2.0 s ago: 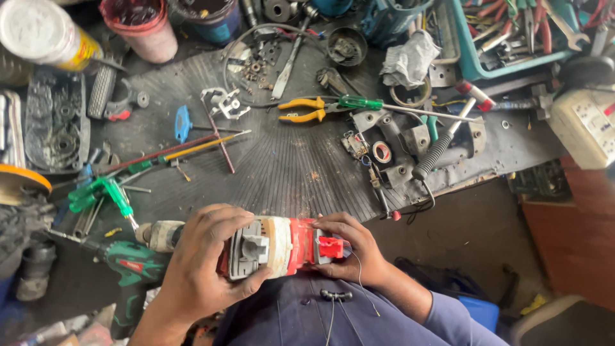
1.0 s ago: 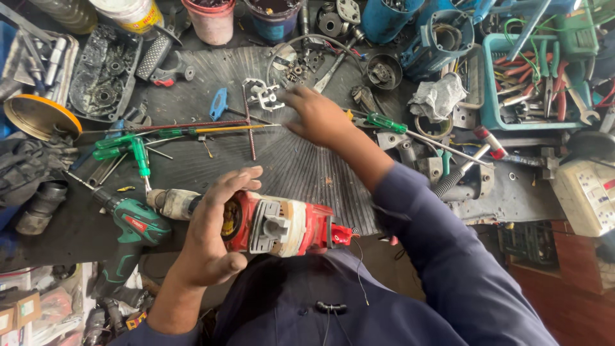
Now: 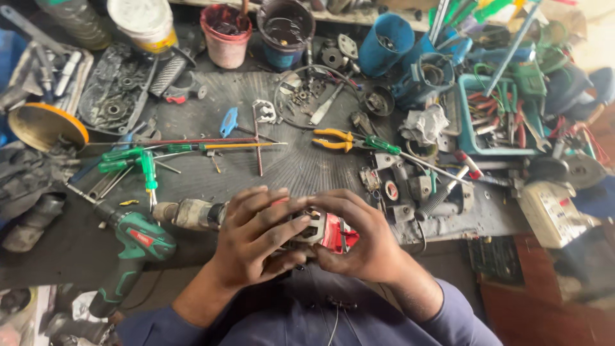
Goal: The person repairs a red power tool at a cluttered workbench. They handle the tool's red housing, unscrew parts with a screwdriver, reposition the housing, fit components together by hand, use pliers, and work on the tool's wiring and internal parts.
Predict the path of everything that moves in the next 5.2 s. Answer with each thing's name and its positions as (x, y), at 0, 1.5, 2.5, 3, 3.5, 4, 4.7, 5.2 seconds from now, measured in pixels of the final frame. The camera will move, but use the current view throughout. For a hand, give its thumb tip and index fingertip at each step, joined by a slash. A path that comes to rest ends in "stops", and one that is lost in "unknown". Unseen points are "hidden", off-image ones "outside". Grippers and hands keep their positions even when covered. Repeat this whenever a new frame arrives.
red and grey rotary hammer drill: (274, 223) (288, 204) (282, 221) (286, 227) (291, 221) (301, 211) (301, 225) (294, 224)
silver U-shaped metal bracket: (311, 228) (420, 307) (364, 239) (361, 237) (357, 234) (361, 227) (358, 236) (354, 228)
left hand: (307, 254)/(304, 214) (296, 233)/(293, 179) (299, 239)/(290, 188) (299, 249)/(290, 198) (299, 238)/(287, 189) (301, 231)/(300, 181) (279, 239)/(276, 204) (276, 247)/(274, 209)
right hand: (321, 252)/(314, 201) (397, 277)/(385, 249) (363, 259)/(351, 230) (345, 263)/(342, 231) (360, 267)/(380, 215) (443, 288)/(432, 271) (369, 161)/(370, 145) (296, 111)/(287, 112)

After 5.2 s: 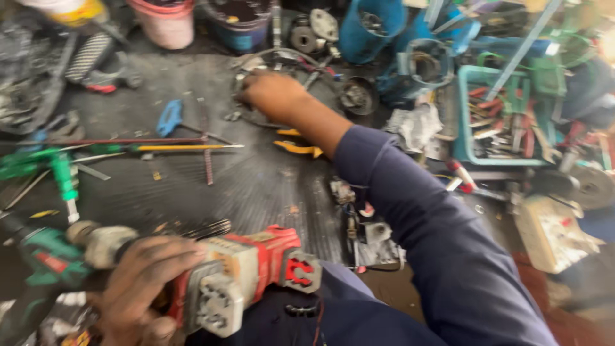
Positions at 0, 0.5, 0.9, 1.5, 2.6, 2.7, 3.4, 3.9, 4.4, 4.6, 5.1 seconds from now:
red and grey rotary hammer drill: (213, 274) (210, 268) (158, 250) (158, 242) (184, 237) (188, 237) (205, 237) (209, 239) (218, 240) (222, 241) (233, 235)
silver U-shaped metal bracket: (301, 271) (300, 260) (285, 251) (300, 258) (302, 255) stops
left hand: (174, 316)/(193, 248) (170, 294)/(197, 224) (170, 274)/(198, 212) (175, 264)/(199, 207) (183, 251)/(199, 207) (184, 250)/(199, 208) (182, 249)/(199, 208) (181, 250)/(197, 210) (181, 251)/(198, 211) (179, 252)/(199, 209) (183, 257)/(198, 207)
right hand: (260, 104)/(250, 104) (256, 101)/(256, 97) (303, 220)/(297, 214) (318, 242)/(317, 232) (314, 244)/(311, 237) (314, 244)/(309, 238) (328, 248)/(304, 243) (324, 253)/(308, 245) (328, 252)/(306, 247) (332, 252)/(301, 247) (323, 258)/(301, 239)

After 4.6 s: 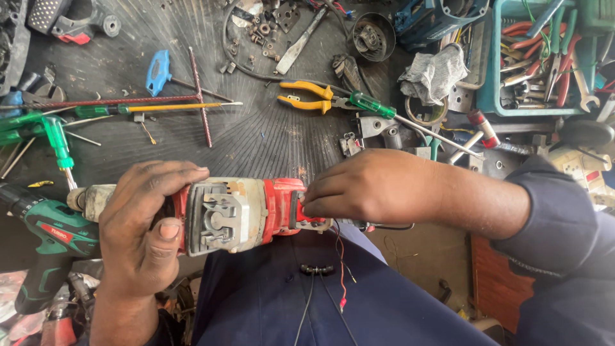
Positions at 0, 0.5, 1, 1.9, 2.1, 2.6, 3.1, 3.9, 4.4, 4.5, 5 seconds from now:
red and grey rotary hammer drill: (219, 213) (230, 209) (258, 222) (292, 203) (266, 186) (336, 304) (336, 304) (336, 304) (336, 304) (336, 304) (299, 229)
silver U-shaped metal bracket: (311, 215) (312, 213) (309, 195) (305, 192) (306, 192) (304, 180) (301, 168) (301, 167) (302, 165) (301, 165) (308, 163)
left hand: (175, 223)/(196, 173) (180, 229)/(195, 171) (235, 203)/(210, 137) (258, 142)/(256, 106) (223, 198)/(225, 182) (328, 234)/(318, 216) (323, 209)/(310, 210) (345, 191)/(316, 170) (343, 191)/(317, 174) (333, 201)/(319, 185) (320, 203)/(313, 186)
right hand: (345, 214)/(311, 209) (334, 219)/(310, 201) (328, 193)/(306, 181) (319, 198)/(308, 182) (323, 196)/(309, 184) (317, 168)/(303, 163) (310, 163)/(301, 157) stops

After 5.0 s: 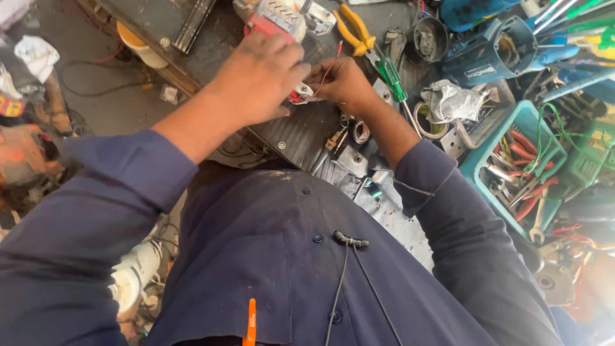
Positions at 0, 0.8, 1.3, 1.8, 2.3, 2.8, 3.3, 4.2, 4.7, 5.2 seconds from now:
red and grey rotary hammer drill: (277, 17) (277, 15) (274, 14) (269, 15) (268, 10) (264, 3) stops
silver U-shaped metal bracket: (302, 92) (285, 96) (286, 96) (281, 96) (280, 97) (274, 104) (273, 115) (244, 138) (244, 133) (252, 130)
left hand: (290, 102)/(300, 70) (270, 102)/(278, 85) (276, 101)/(282, 86) (276, 108)/(279, 89) (275, 108)/(290, 81) (262, 29)/(276, 3) (289, 63)/(301, 71) (276, 97)/(279, 100) (270, 88)/(269, 95) (257, 90)/(256, 92)
right hand: (307, 91)/(304, 81) (290, 114)/(293, 82) (281, 113)/(298, 80) (281, 109)/(294, 86) (282, 106)/(305, 85) (285, 116)/(311, 84) (271, 123)/(302, 99) (263, 136)/(275, 125) (264, 131)/(279, 120) (268, 123)/(281, 113)

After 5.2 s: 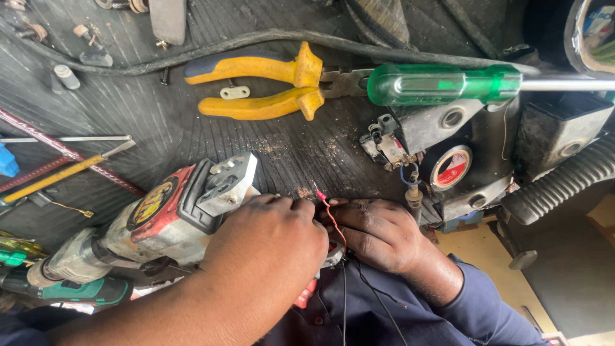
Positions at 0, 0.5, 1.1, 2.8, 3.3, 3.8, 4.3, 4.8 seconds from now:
red and grey rotary hammer drill: (173, 221) (185, 213) (197, 208) (197, 208) (206, 219) (204, 216) (186, 205) (184, 207)
silver U-shaped metal bracket: (332, 254) (328, 242) (320, 209) (308, 204) (311, 216) (318, 233) (316, 221) (314, 224)
left hand: (295, 251)/(295, 243) (303, 269)/(294, 249) (134, 174)/(128, 149) unknown
right hand: (336, 240)/(335, 226) (334, 235)/(329, 217) (338, 219)/(336, 196) (260, 154)/(256, 137) (260, 152)/(255, 140) (255, 159)/(217, 125) (259, 154)/(210, 129) (256, 155)/(227, 146)

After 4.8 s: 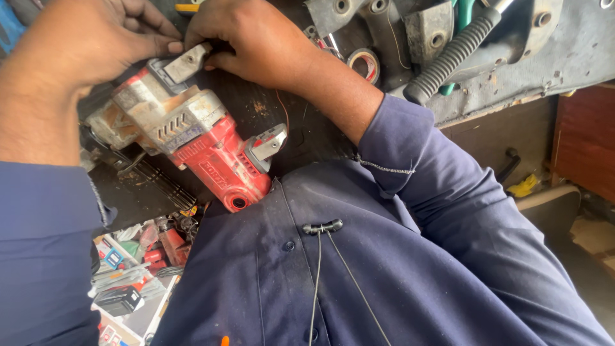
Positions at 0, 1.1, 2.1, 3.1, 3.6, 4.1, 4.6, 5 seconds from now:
red and grey rotary hammer drill: (159, 117) (166, 123) (177, 125) (149, 123) (165, 135) (157, 138) stops
silver U-shaped metal bracket: (267, 143) (265, 144) (264, 153) (263, 167) (263, 191) stops
left hand: (180, 46)/(177, 41) (188, 93)/(158, 43) (180, 95)/(140, 56) (265, 182)/(203, 159) (264, 203)/(232, 184) (267, 255)/(262, 254) (263, 283)/(249, 292) outside
right hand: (218, 68)/(193, 45) (214, 70)/(189, 44) (294, 108)/(278, 73) (322, 199)/(339, 190) (284, 263)/(301, 257) (312, 271)/(314, 258) (360, 193)/(353, 180) (363, 164)/(346, 155)

